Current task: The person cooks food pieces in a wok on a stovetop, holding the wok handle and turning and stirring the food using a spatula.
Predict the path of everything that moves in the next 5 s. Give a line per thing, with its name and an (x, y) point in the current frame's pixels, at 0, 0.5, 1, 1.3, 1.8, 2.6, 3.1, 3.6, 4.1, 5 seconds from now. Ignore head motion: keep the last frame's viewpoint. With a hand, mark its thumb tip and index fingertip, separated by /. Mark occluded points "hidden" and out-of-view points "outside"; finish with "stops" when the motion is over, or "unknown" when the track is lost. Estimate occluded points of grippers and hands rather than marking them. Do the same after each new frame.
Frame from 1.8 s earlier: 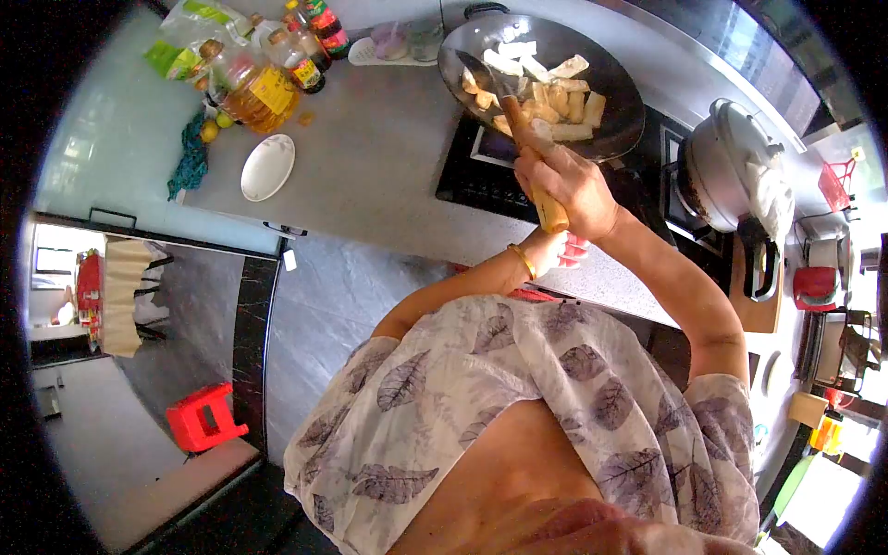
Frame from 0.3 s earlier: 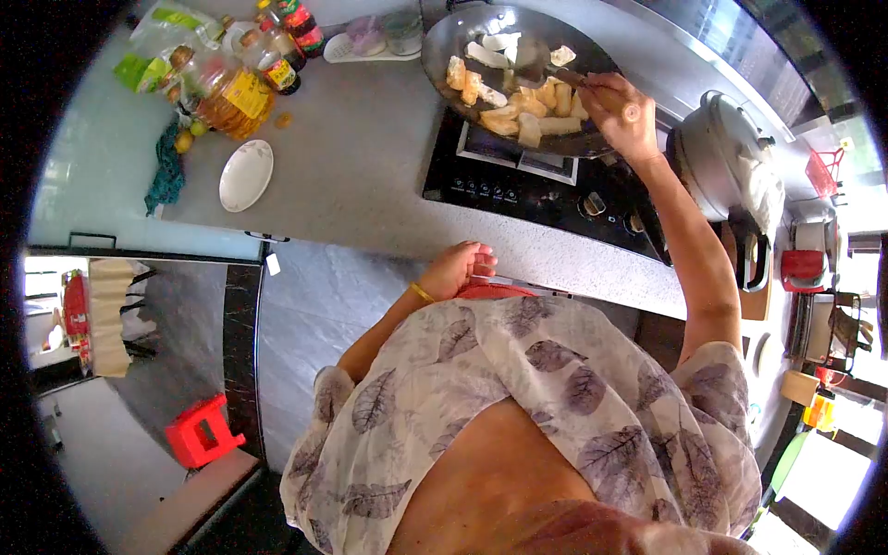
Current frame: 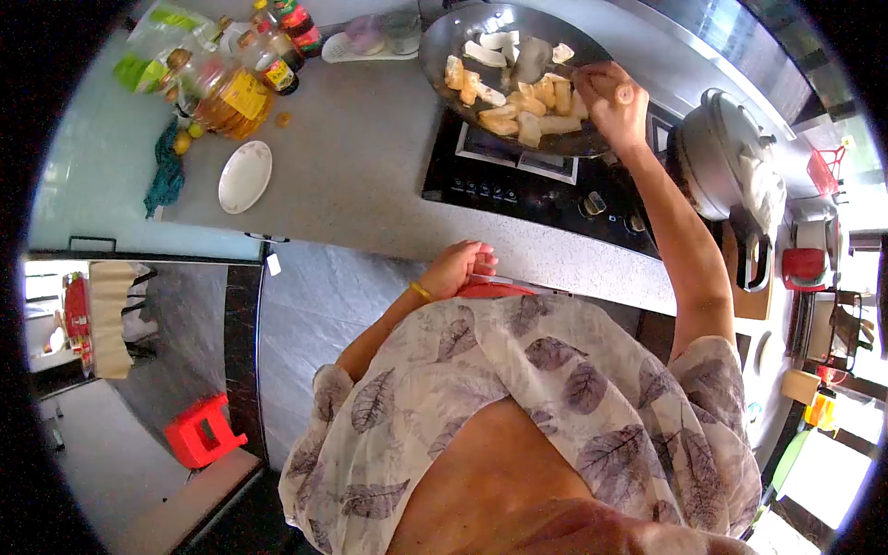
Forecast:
metal spatula with wooden handle: (580, 78) (595, 62) (581, 81) (567, 90) (568, 87) (554, 89) (553, 97) (551, 92) (540, 89) (536, 92)
left hand: (477, 243)/(489, 251) (608, 204)/(600, 204) (634, 194)/(634, 194) (644, 195)/(645, 199) (652, 198)/(649, 200) (640, 197)/(634, 204) (640, 198)/(629, 199) (639, 204)/(627, 210) (642, 190)/(630, 202) (639, 191)/(630, 202)
right hand: (582, 81)/(581, 77) (634, 38)/(630, 45) (633, 65)/(630, 67) (608, 81)/(605, 87) (603, 68)/(606, 83) (576, 76)/(579, 88) (570, 87)/(574, 96) (562, 85)/(566, 92) (556, 82)/(561, 90) (552, 87)/(557, 94)

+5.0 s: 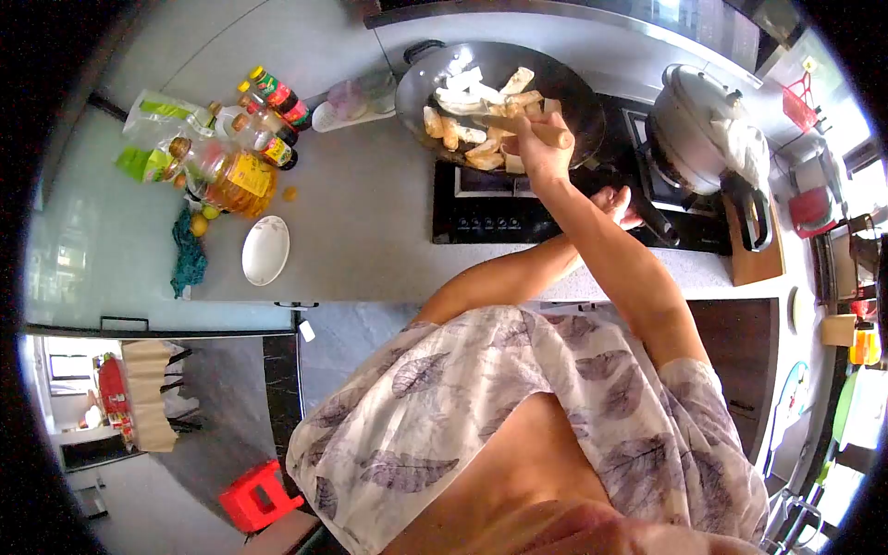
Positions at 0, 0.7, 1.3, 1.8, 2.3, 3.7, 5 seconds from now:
black wok with long handle: (499, 107) (499, 107) (499, 107) (499, 107) (499, 107) (499, 107) (516, 129)
metal spatula with wooden handle: (506, 122) (503, 119) (502, 119) (516, 116) (548, 108) (571, 82) (599, 77)
fried tofu pieces: (488, 118) (481, 120) (481, 117) (487, 117) (487, 120) (476, 128) (526, 145)
left hand: (626, 188)/(620, 200) (625, 189)/(619, 205) (618, 187)/(613, 202) (614, 189)/(613, 203) (589, 206)/(607, 220) (607, 203)/(610, 213) (577, 258)/(571, 271)
right hand: (519, 114)/(526, 118) (521, 110)/(529, 113) (524, 115)/(526, 114) (541, 116)/(541, 113) (577, 113)/(573, 108) (608, 71)/(602, 68) (612, 86)/(604, 73)

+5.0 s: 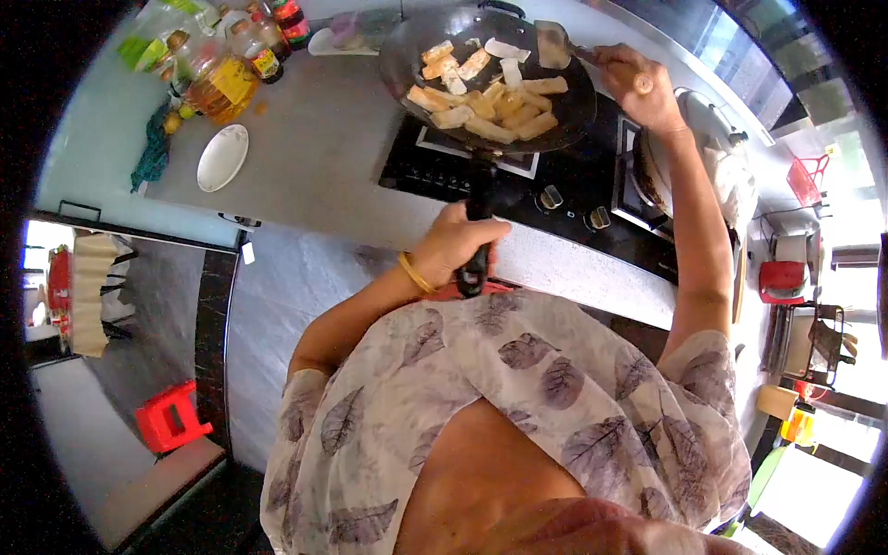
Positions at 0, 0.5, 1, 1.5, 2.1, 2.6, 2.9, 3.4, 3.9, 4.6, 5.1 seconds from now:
metal spatula with wooden handle: (595, 58) (590, 47) (589, 27) (574, 38) (582, 50) (584, 79) (565, 92) (546, 95) (536, 66) (540, 68) (527, 74)
fried tofu pieces: (488, 97) (476, 94) (484, 89) (486, 89) (485, 94) (488, 95) (490, 93) (481, 93) (470, 90) stops
left hand: (508, 226)/(499, 238) (531, 223)/(522, 235) (530, 217)/(522, 236) (531, 225)/(524, 231) (533, 217)/(527, 232) (539, 224)/(531, 232) (542, 224)/(533, 233) (534, 220)/(529, 232) stops
right hand: (606, 71)/(602, 57) (609, 57)/(605, 52) (611, 18)/(605, 11) (584, 21)/(585, 24) (610, 32)/(610, 31) (614, 78)/(616, 79) (580, 96)/(592, 100) (553, 109)/(566, 109) (535, 102)/(542, 86) (539, 87)/(551, 73) (522, 80)/(537, 69)

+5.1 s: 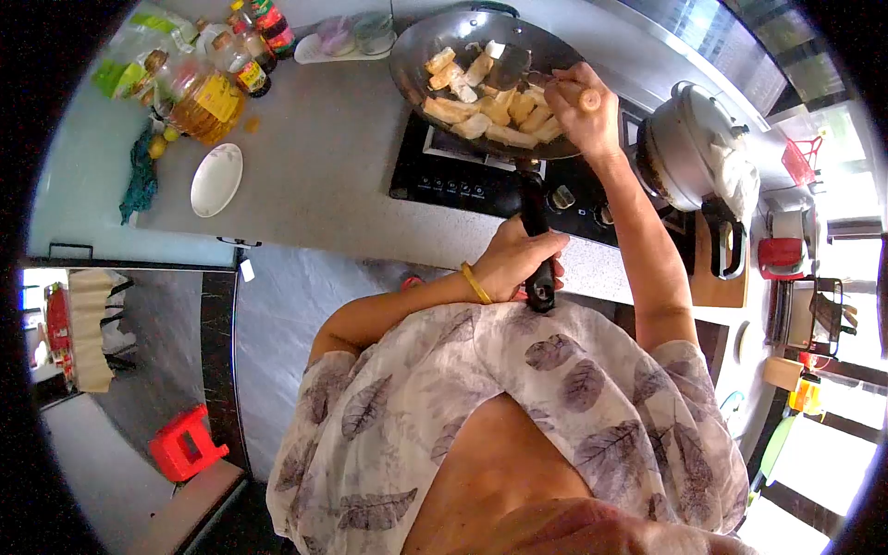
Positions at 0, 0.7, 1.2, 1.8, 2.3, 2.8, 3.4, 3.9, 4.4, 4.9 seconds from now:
metal spatula with wooden handle: (549, 83) (591, 79) (592, 81) (587, 79) (586, 82) (568, 77) (565, 71) (555, 63) (575, 74) (607, 67)
right hand: (545, 89)/(559, 78) (602, 93)/(613, 80) (609, 103)/(615, 91) (599, 104)/(605, 93) (600, 100)/(605, 92) (577, 99)/(587, 87) (585, 86)/(594, 86) (566, 68)/(577, 71) (631, 74)/(641, 79) (678, 65)/(658, 63)

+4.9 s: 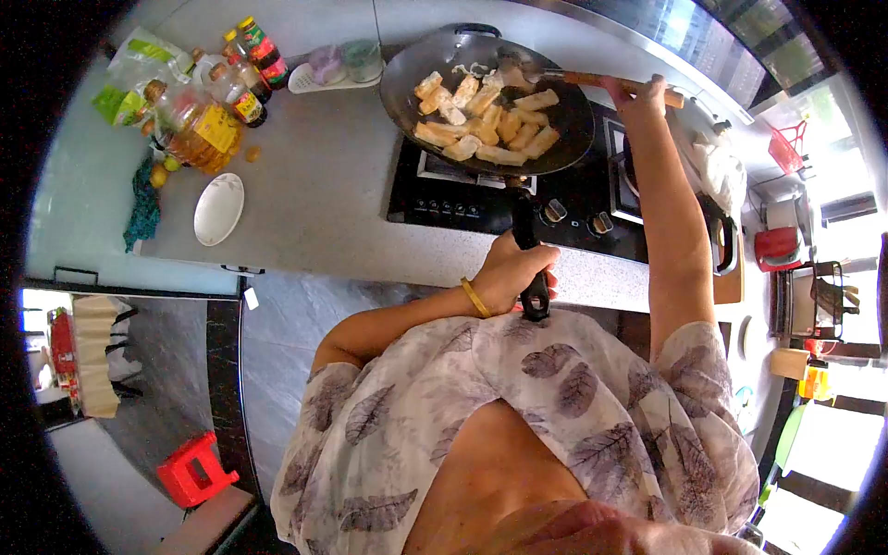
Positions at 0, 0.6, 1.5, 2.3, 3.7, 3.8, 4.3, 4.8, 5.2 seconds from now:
black wok with long handle: (487, 103) (484, 102) (482, 107) (485, 108) (506, 110) stops
metal spatula with wooden handle: (587, 79) (551, 56) (566, 72) (561, 38) (522, 29) (525, 19) (524, 30) stops
fried tofu pieces: (486, 119) (485, 121) (483, 121) (485, 122) (506, 124) (507, 123) stops
right hand: (655, 69)/(636, 70) (576, 59)/(570, 53) (568, 83)/(567, 74) (584, 36)/(576, 28) (546, 23)/(535, 13) (549, 18)/(539, 7) (550, 29)/(540, 17) (551, 28)/(543, 16) (554, 23)/(550, 13)

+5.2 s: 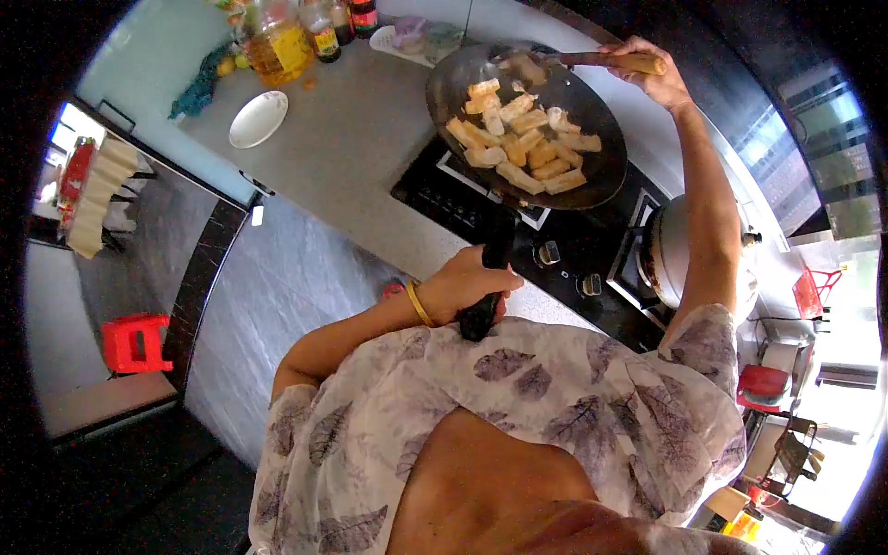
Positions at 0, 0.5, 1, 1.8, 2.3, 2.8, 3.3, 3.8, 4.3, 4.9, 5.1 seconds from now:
black wok with long handle: (526, 125) (530, 127) (526, 124) (530, 125) (529, 125) (531, 133) (518, 120) (507, 113) stops
metal spatula with wooden handle: (584, 58) (581, 64) (595, 57) (591, 61) (587, 64) (585, 85) (615, 114) (568, 128) (546, 128) (545, 144) (545, 150)
fried tofu pieces: (523, 139) (527, 140) (523, 137) (528, 140) (529, 141) (526, 152) (509, 134) (484, 123) stops
left hand: (522, 279)/(509, 283) (525, 280)/(511, 283) (521, 278)/(509, 281) (527, 280)/(513, 281) (529, 279)/(514, 280) (549, 285)/(540, 290) (593, 278)/(587, 285) (463, 286)/(466, 300) (384, 255)/(390, 264) stops
right hand: (617, 68)/(616, 56) (612, 75)/(613, 63) (624, 67)/(626, 55) (622, 73)/(624, 62) (616, 78)/(619, 66) (609, 97)/(611, 84) (638, 145)/(641, 117) (583, 162)/(588, 152) (560, 158)/(562, 147) (561, 188)/(565, 172) (558, 193)/(561, 179)

